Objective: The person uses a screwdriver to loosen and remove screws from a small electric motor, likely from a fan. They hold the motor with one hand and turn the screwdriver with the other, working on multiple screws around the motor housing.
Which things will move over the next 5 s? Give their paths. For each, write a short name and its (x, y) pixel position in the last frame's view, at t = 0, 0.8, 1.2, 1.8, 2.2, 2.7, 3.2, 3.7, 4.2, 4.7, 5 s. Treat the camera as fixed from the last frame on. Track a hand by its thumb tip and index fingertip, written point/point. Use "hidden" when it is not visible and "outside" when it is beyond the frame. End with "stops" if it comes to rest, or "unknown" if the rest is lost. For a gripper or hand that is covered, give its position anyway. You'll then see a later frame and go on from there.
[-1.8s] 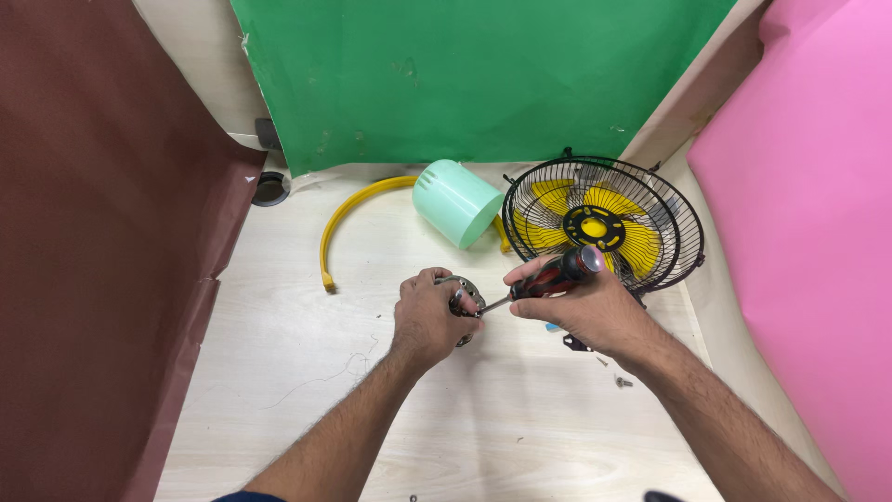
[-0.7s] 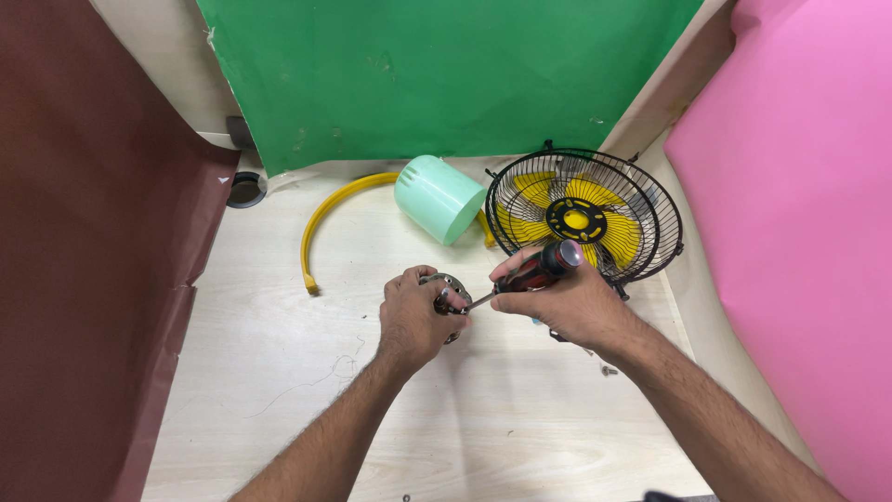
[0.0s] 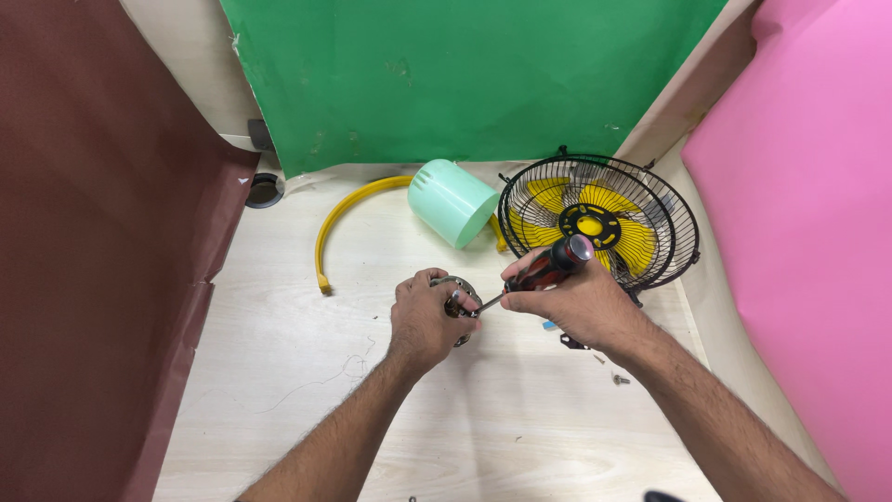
right hand: (503, 305)/(509, 285) (506, 304)/(517, 285) (503, 307)/(509, 284) (508, 314)/(508, 290) (502, 302)/(525, 300) (512, 313)/(509, 289) (501, 300)/(525, 297) (505, 313)/(507, 288) (505, 309)/(510, 289) (504, 303)/(528, 300) (507, 305)/(516, 285)

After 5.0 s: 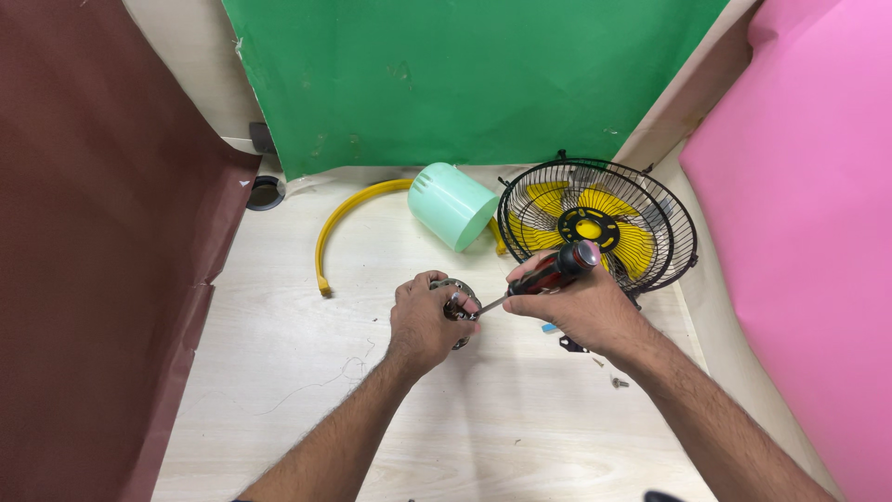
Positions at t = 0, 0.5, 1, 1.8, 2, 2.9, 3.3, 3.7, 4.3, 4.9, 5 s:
red and black screwdriver: (544, 276) (544, 283) (528, 290) (547, 286) (549, 281) (541, 279) (533, 289) (539, 282) (545, 277) stops
right hand: (506, 309)/(516, 289) (496, 309)/(520, 300) (500, 319)/(494, 295) (512, 320)/(509, 295) (504, 305)/(524, 296) (506, 308)/(528, 301) (499, 319)/(500, 294) (499, 311)/(511, 292) (508, 306)/(511, 284) stops

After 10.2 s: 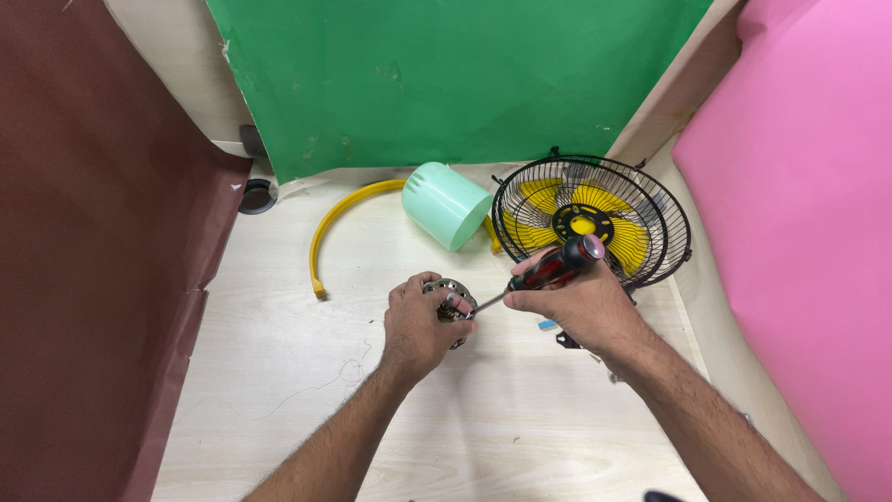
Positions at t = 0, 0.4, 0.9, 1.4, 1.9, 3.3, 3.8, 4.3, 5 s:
red and black screwdriver: (544, 272) (543, 276) (544, 281) (557, 265) (566, 285) (489, 301) stops
left hand: (475, 329)/(462, 317) (474, 330)/(462, 315) (476, 330)/(462, 316) (474, 328)/(462, 316) (480, 319)/(469, 313) (467, 345)/(426, 285) stops
right hand: (504, 302)/(518, 283) (502, 311)/(515, 286) (508, 316)/(509, 289) (517, 292)/(519, 271) (537, 274)/(540, 291) (467, 313)/(482, 323) (470, 315)/(489, 324) stops

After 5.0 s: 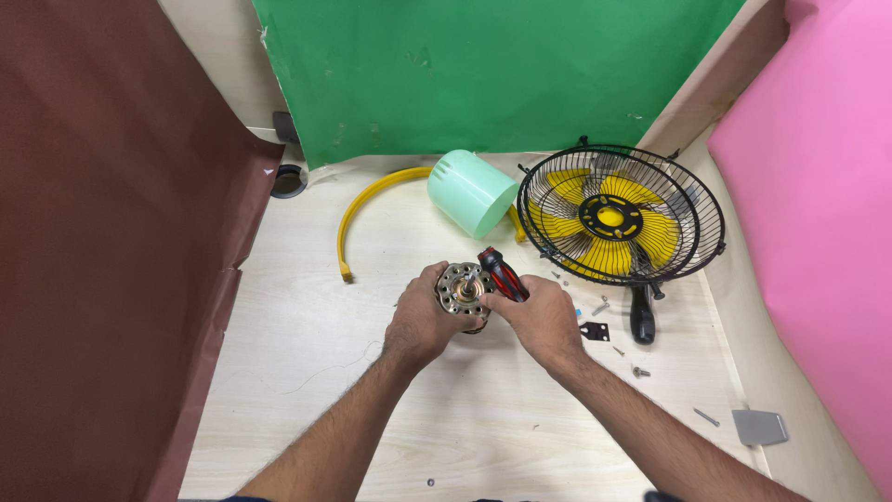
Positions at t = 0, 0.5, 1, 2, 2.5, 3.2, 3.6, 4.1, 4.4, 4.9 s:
right hand: (487, 300)/(508, 313) (485, 302)/(501, 308) (486, 302)/(499, 311) (484, 303)/(495, 312) (482, 305)/(498, 311) (484, 307)/(500, 315) (478, 311)/(497, 313) stops

